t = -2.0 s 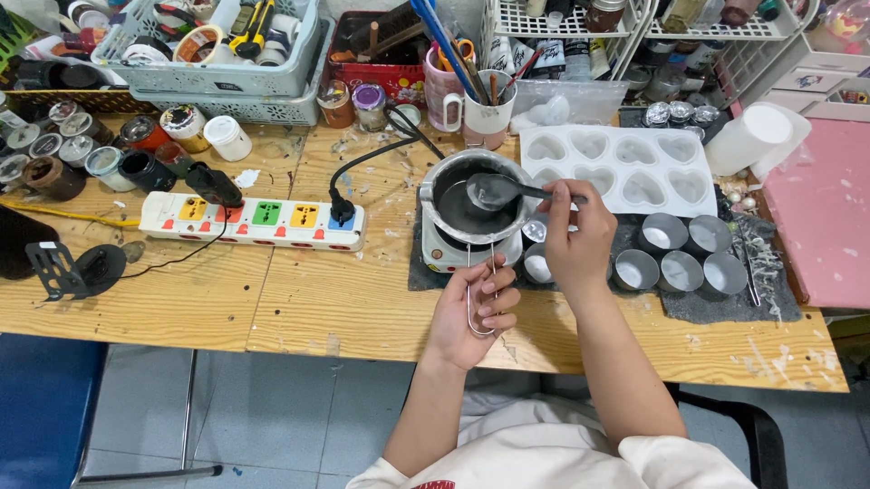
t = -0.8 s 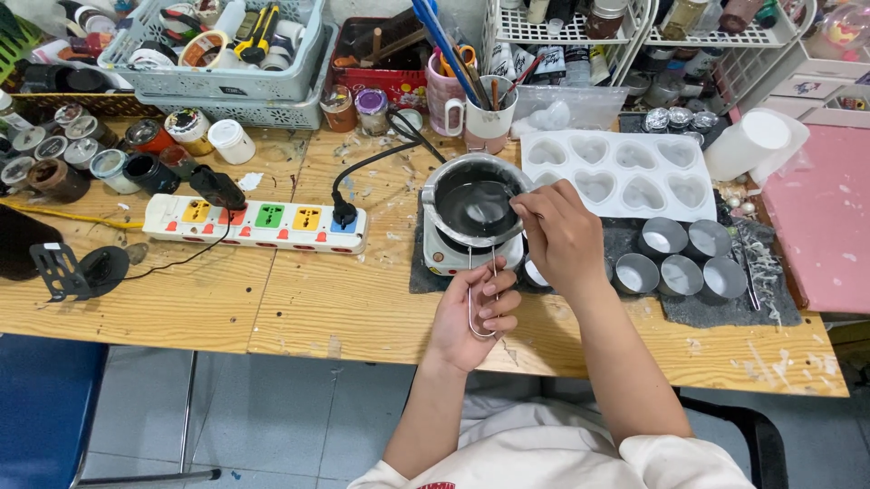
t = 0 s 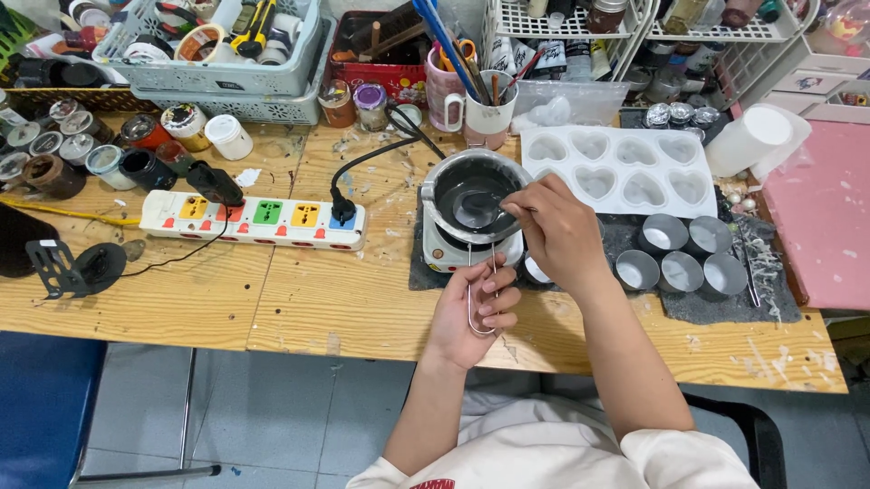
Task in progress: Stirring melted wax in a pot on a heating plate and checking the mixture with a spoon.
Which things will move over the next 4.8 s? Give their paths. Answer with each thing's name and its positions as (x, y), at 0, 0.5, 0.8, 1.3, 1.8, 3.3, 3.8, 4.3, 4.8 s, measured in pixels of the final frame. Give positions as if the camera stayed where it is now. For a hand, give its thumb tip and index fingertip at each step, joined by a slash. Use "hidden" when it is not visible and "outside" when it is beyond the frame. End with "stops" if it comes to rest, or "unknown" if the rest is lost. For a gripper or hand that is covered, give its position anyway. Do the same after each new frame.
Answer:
metal spoon: (496, 213) (489, 206) (504, 202) (506, 209) (521, 192) (521, 187) (514, 203) (517, 198) (512, 207)
right hand: (511, 205)/(511, 205) (505, 202)/(505, 200) (517, 200)/(519, 198) (521, 206)/(525, 203) (534, 190)/(534, 191) (549, 178)/(545, 182) (516, 197)/(518, 194) (541, 181)/(537, 186) (529, 203)/(524, 200)

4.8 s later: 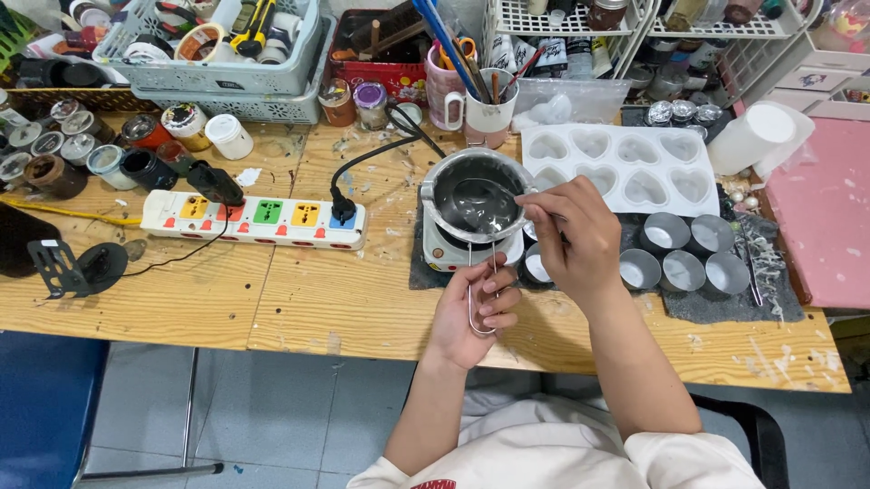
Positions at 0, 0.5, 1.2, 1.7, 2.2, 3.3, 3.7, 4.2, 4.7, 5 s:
metal spoon: (511, 206) (501, 214) (525, 200) (509, 207) (519, 202) (523, 184) (519, 192) (512, 196) (527, 182) (523, 188)
right hand: (529, 202)/(524, 199) (514, 204)/(513, 200) (553, 176)/(543, 190) (516, 200)/(519, 199) (536, 184)/(529, 194) (555, 176)/(549, 177) (544, 191)/(539, 191) (553, 179)/(536, 187) (560, 187)/(551, 183) (551, 216)/(547, 209)

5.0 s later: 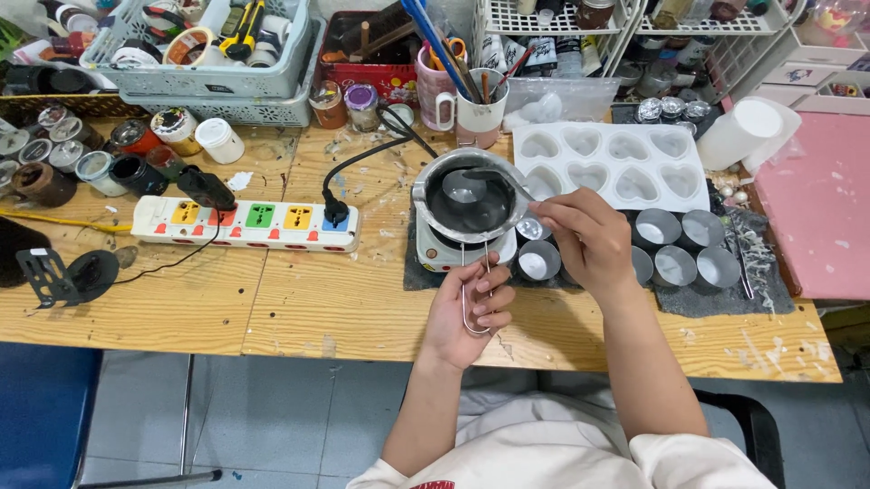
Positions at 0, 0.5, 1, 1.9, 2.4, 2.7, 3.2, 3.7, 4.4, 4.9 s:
metal spoon: (514, 186) (577, 193) (653, 218) (612, 235) stops
small metal cup: (464, 187) (484, 192) (484, 192) (484, 192) (484, 192) (484, 192) (484, 192) (479, 197) (493, 174) (508, 168)
metal tweezers: (741, 266) (741, 266) (741, 266) (741, 266) (781, 243) (762, 215) (608, 174) (492, 169) (550, 155) (545, 166)
right hand: (542, 213)/(538, 207) (612, 216)/(602, 213) (643, 257)/(644, 240) (739, 285)/(754, 277) (803, 242)/(815, 245) (744, 223)/(763, 228) (593, 181)/(609, 167) (481, 183)/(485, 167) (560, 145)/(557, 144) (569, 166)/(565, 173)

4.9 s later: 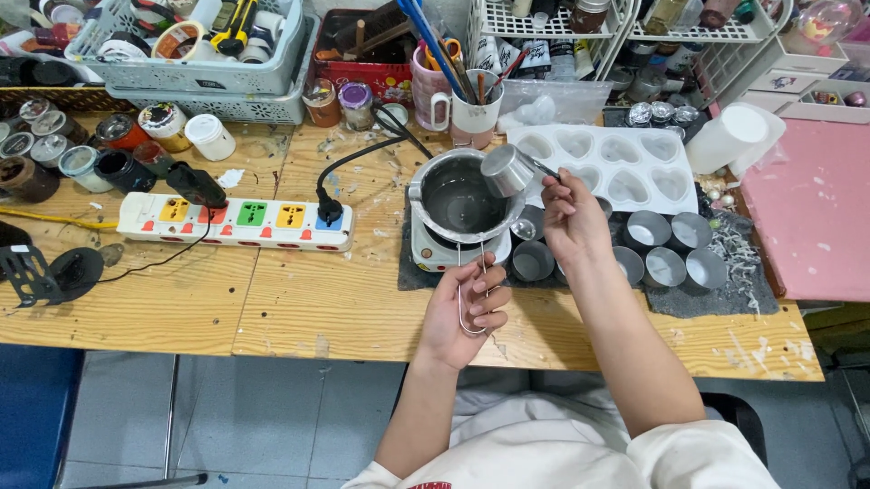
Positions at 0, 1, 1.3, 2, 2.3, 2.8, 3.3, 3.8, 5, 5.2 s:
small metal cup: (506, 170) (490, 200) (497, 186) (519, 179) (524, 178) (508, 184) (511, 179) (495, 201) (642, 209) (647, 228)
metal tweezers: (542, 168) (522, 230) (555, 164) (554, 179) (557, 178) (570, 173) (547, 182) (553, 157) (728, 198) (718, 206)
right hand: (566, 169)/(561, 176) (507, 236)/(509, 228) (565, 153)/(569, 150) (574, 180)/(571, 184) (577, 179)/(575, 184) (580, 163)/(581, 165) (533, 189)/(535, 181) (553, 149)/(559, 144) (730, 185)/(737, 187) (705, 198)/(722, 195)

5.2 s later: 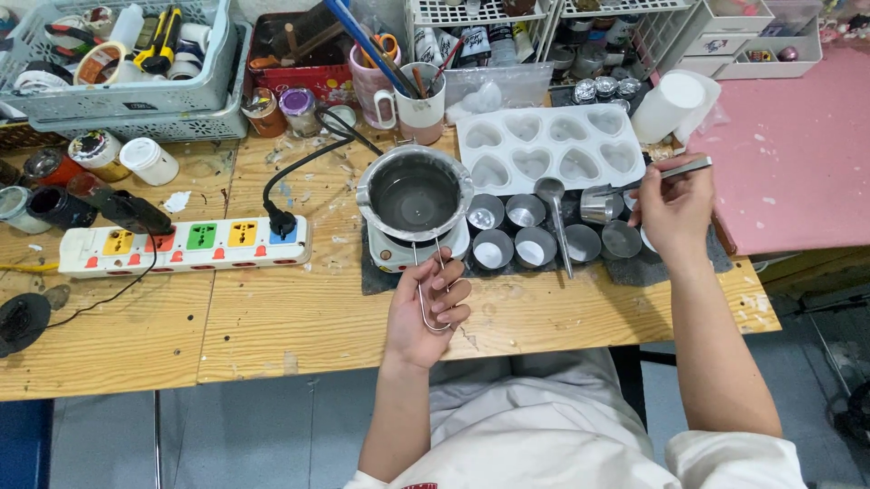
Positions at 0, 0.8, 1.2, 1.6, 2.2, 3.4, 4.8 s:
metal spoon: (557, 220) (557, 220) (557, 220) (557, 220) (557, 220) (541, 202) (397, 211)
small metal cup: (600, 205) (560, 206) (562, 208) (562, 208) (562, 208) (562, 208) hidden
metal tweezers: (659, 177) (585, 179) (623, 178) (723, 216) (681, 251) stops
left hand: (429, 263)/(445, 259) (427, 263)/(444, 259) (428, 262)/(445, 258) (430, 263)/(447, 260) (432, 264)/(449, 260) (437, 267)/(462, 262) (389, 293)/(406, 264)
right hand: (648, 169)/(664, 165) (567, 184)/(578, 176) (604, 178)/(618, 174) (705, 216)/(720, 214) (617, 249)/(631, 247) (557, 209)/(557, 200) (444, 199)/(438, 192)

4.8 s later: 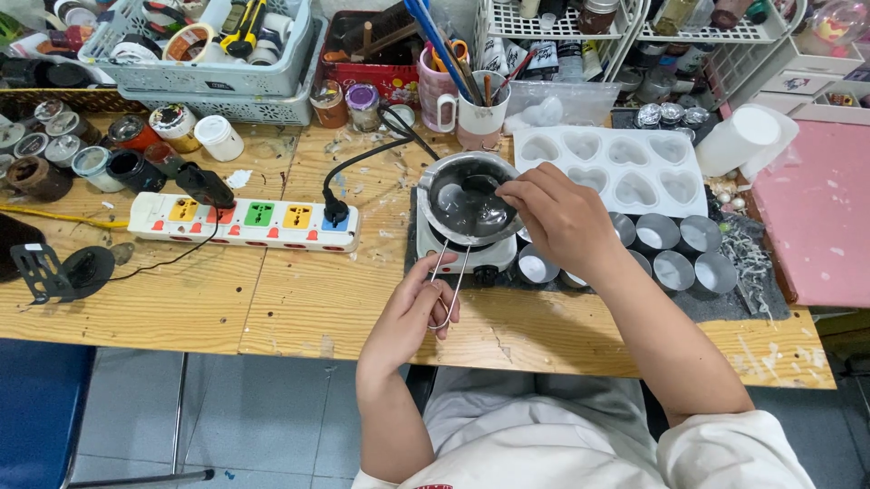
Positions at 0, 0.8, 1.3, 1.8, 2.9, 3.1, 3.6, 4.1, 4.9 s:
metal spoon: (498, 200) (487, 205) (490, 205) (507, 206) (503, 216) (501, 221) (504, 230) (506, 227) (523, 220)
left hand: (437, 286)/(456, 259) (439, 284)/(458, 258) (450, 281)/(472, 266) (469, 263)/(494, 275) (477, 282)/(483, 291) (477, 282)/(484, 290) stops
right hand: (509, 200)/(505, 191) (507, 213)/(502, 204) (514, 209)/(506, 203) (535, 202)/(528, 201) (546, 207)/(531, 207) (554, 216)/(538, 216) (557, 234)/(543, 231) (570, 219)/(551, 222) (581, 198)/(560, 206)

